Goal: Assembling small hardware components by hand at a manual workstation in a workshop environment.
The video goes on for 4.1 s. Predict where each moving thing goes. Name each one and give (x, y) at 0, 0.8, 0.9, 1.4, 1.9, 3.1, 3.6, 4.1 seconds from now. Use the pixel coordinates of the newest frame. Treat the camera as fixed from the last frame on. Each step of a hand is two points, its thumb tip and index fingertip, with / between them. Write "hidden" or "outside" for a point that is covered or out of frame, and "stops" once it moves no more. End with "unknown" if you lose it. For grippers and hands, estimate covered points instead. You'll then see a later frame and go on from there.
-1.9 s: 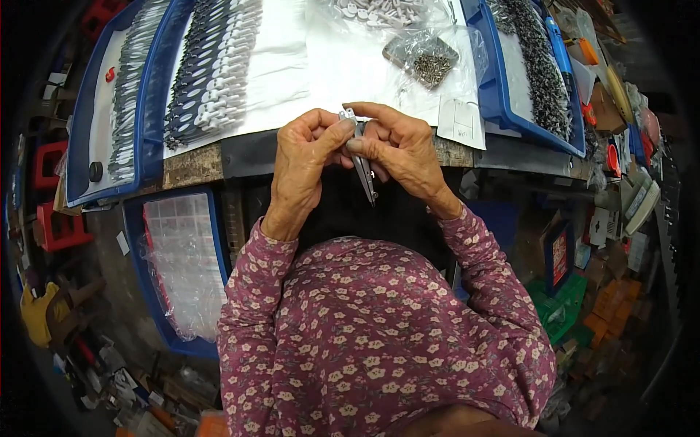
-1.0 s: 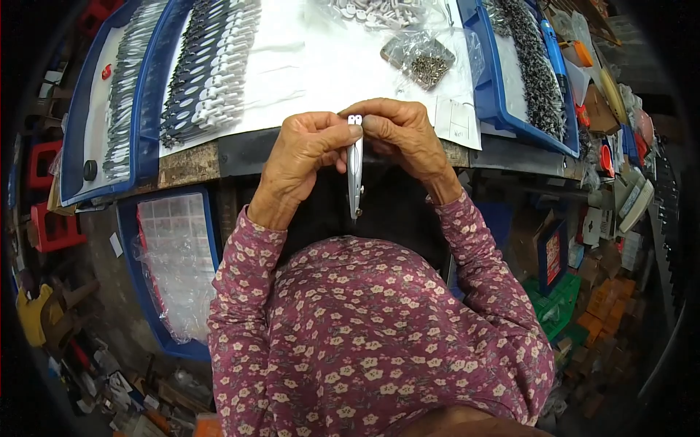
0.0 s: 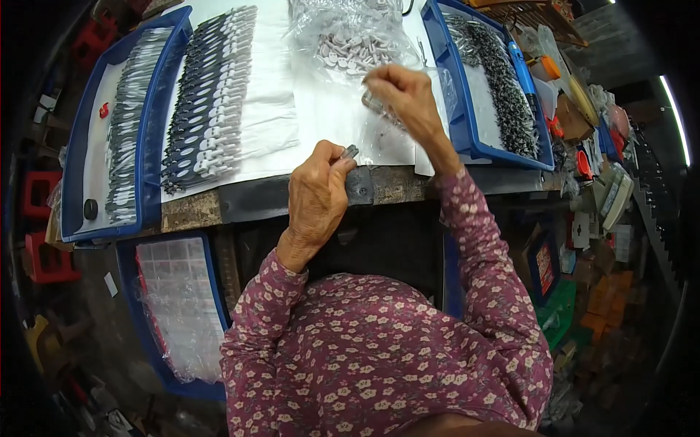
metal drawing compass body: (349, 154) (328, 164) (325, 163) (333, 158) (335, 163) (334, 237) (337, 245) (334, 228)
white plastic compass cap: hidden (370, 62) (363, 69) (355, 137) (354, 151) (345, 235) (345, 241) (342, 225)
left hand: (346, 160)/(342, 160) (327, 172)/(320, 167) (324, 172)/(318, 165) (332, 166)/(325, 162) (334, 170)/(329, 167) (332, 239)/(334, 232) (334, 245)/(336, 239) (336, 229)/(332, 226)
right hand: (371, 87)/(367, 88) (366, 68)/(368, 62) (363, 74)/(365, 70) (369, 127)/(362, 127) (369, 142)/(362, 142) (350, 241)/(346, 228) (348, 247)/(345, 235) (346, 230)/(345, 220)

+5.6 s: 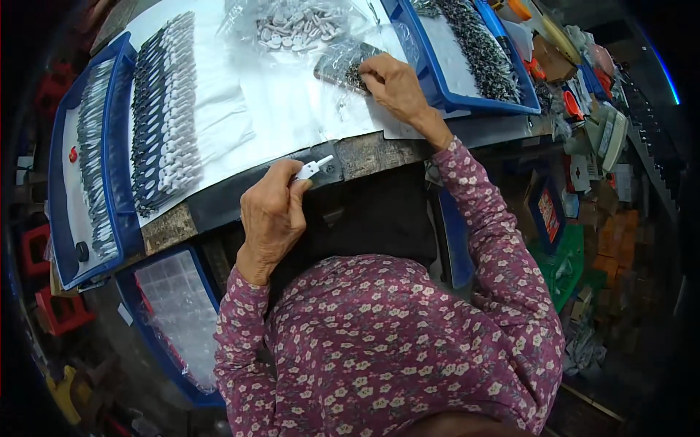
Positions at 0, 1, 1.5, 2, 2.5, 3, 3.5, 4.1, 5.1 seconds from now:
metal drawing compass body: (302, 175) (296, 149) (290, 149) (289, 150) (298, 148) (298, 148) (295, 153) (297, 146) (296, 146)
white plastic compass cap: (314, 167) (303, 142) (296, 142) (294, 143) (303, 141) (303, 142) (301, 147) (302, 140) (300, 140)
left hand: (302, 179)/(299, 172) (298, 156)/(298, 151) (291, 153)/(289, 151) (290, 154)/(288, 152) (301, 150)/(297, 151) stops
right hand: (364, 74)/(363, 70) (353, 81)/(354, 86) (310, 137)/(311, 137) (306, 142)/(311, 142) (331, 126)/(334, 132) (357, 80)/(359, 75) (359, 76)/(358, 75) (356, 73)/(356, 75) (336, 99)/(330, 95)

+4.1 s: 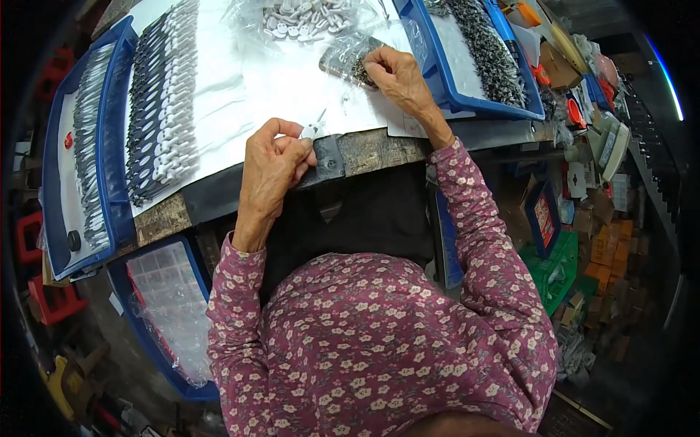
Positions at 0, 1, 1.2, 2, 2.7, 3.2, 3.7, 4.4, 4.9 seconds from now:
metal drawing compass body: (305, 137) (305, 136) (304, 135) (299, 139) (304, 138) (303, 149) (302, 147) (303, 162) (291, 158)
white plastic compass cap: (312, 130) (309, 129) (308, 128) (306, 131) (312, 128) (309, 141) (304, 143) (312, 139) (300, 136)
left hand: (308, 140)/(306, 137) (307, 141)/(305, 138) (307, 141)/(303, 137) (301, 142)/(295, 134) (305, 143)/(301, 136) (305, 156)/(303, 152) (304, 153)/(300, 153) (307, 142)/(309, 155) (297, 140)/(293, 153)
right hand: (369, 65)/(369, 67) (349, 90)/(344, 85) (334, 113)/(327, 103) (320, 129)/(311, 109) (321, 131)/(324, 98) (316, 137)/(310, 131) (311, 134)/(307, 136) (320, 131)/(311, 135) (310, 127)/(302, 131)

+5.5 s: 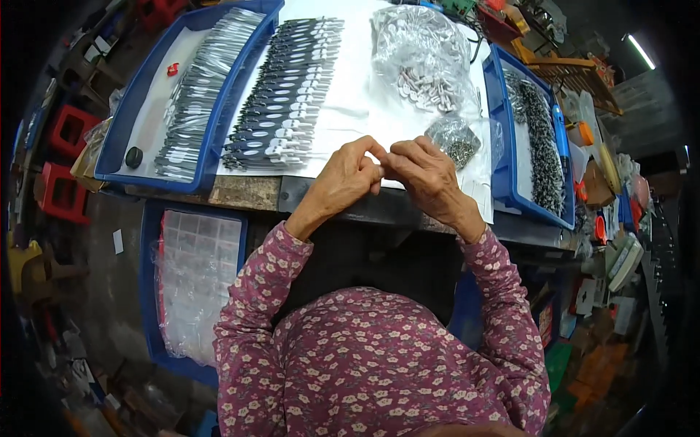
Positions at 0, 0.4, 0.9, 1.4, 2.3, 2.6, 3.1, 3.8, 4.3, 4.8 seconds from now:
metal drawing compass body: (364, 120) (310, 71) (270, 66) (261, 75) hidden hidden hidden hidden hidden hidden
white plastic compass cap: (390, 118) (349, 76) (299, 61) (292, 67) hidden hidden hidden hidden hidden hidden
silver compass leg with needle: hidden hidden hidden hidden hidden hidden hidden (299, 37) (406, 60) (458, 106)
left hand: (388, 168)/(386, 163) (354, 162)/(361, 136) (341, 171)/(348, 153) (328, 185)/(336, 167) (167, 127)/(172, 121) (199, 109)/(209, 89) (213, 90)/(218, 81) (265, 30)/(258, 23) (392, 43)/(379, 32) (452, 89)/(440, 79)
right hand: (395, 171)/(387, 157) (354, 79)/(358, 73) (301, 61)/(302, 54) (302, 64)/(298, 59) (389, 150)/(386, 142) (470, 160)/(472, 153) (558, 142)/(555, 140) (549, 112)/(550, 104) (543, 106)/(543, 101) (545, 110)/(540, 101)

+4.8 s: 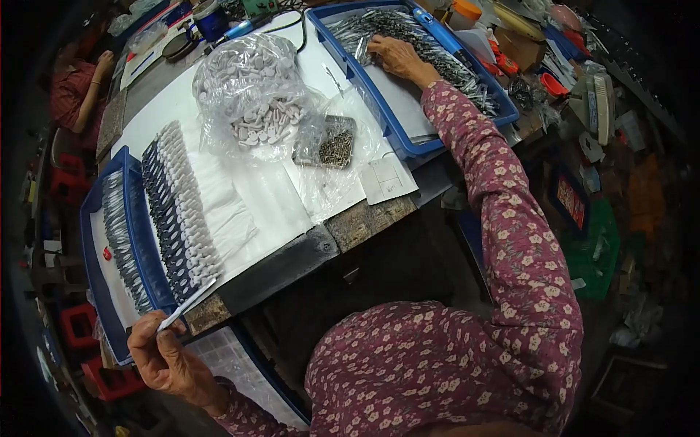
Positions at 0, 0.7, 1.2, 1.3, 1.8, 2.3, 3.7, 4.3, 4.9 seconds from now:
silver compass leg with needle: (186, 305) (218, 349) (249, 340) (259, 329) (286, 321) (296, 318) (266, 295) (265, 306) (254, 310)
metal compass leg with lead holder: (362, 48) (386, 36) (285, 218) (271, 262) (289, 313) (299, 315) (268, 289) (268, 302) (256, 305)
left hand: (160, 334)/(156, 322) (178, 356)/(182, 343) (220, 326)/(226, 313) (234, 315)/(239, 302) (267, 303)/(272, 300) (279, 300)/(282, 299) (273, 297)/(270, 294) (267, 307)/(263, 305) (257, 311)/(254, 308)
right hand: (382, 56)/(369, 51) (383, 29)/(383, 20) (278, 211)/(268, 191) (269, 263)/(266, 255) (278, 308)/(272, 291) (286, 309)/(279, 286) (271, 287)/(268, 281) (254, 184)/(253, 177) (245, 190)/(240, 180)

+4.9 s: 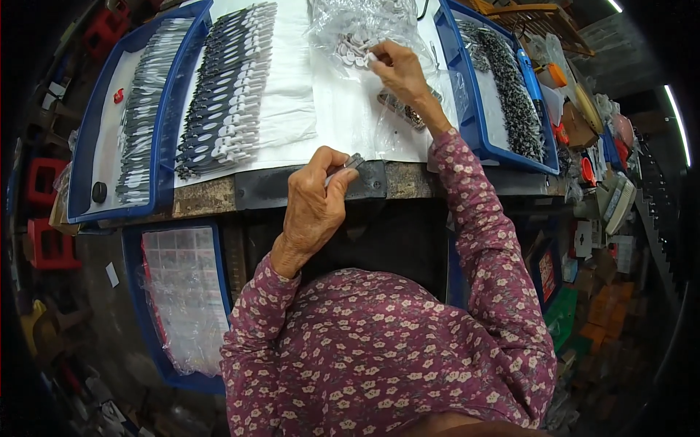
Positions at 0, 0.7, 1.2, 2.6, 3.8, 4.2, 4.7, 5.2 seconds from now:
silver compass leg with needle: (345, 168) (343, 169) (346, 195) (358, 251) hidden hidden hidden (367, 176)
metal compass leg with lead holder: (353, 163) (349, 167) (350, 194) hidden hidden hidden hidden hidden
white plastic compass cap: (371, 57) (368, 159) (364, 190) (367, 249) (372, 217) (389, 197) (390, 174) (388, 167)
left hand: (350, 171)/(345, 166) (340, 175)/(338, 170) (348, 200)/(346, 194) (360, 255)/(358, 249) (362, 219)/(365, 215) (378, 203)/(380, 196) (380, 182)/(379, 178) (382, 176)/(379, 173)
right hand: (375, 65)/(374, 55) (369, 171)/(364, 154) (371, 196)/(362, 182) (370, 256)/(372, 248) (376, 222)/(373, 210) (394, 202)/(388, 189) (427, 110)/(426, 106) (422, 107)/(422, 107)

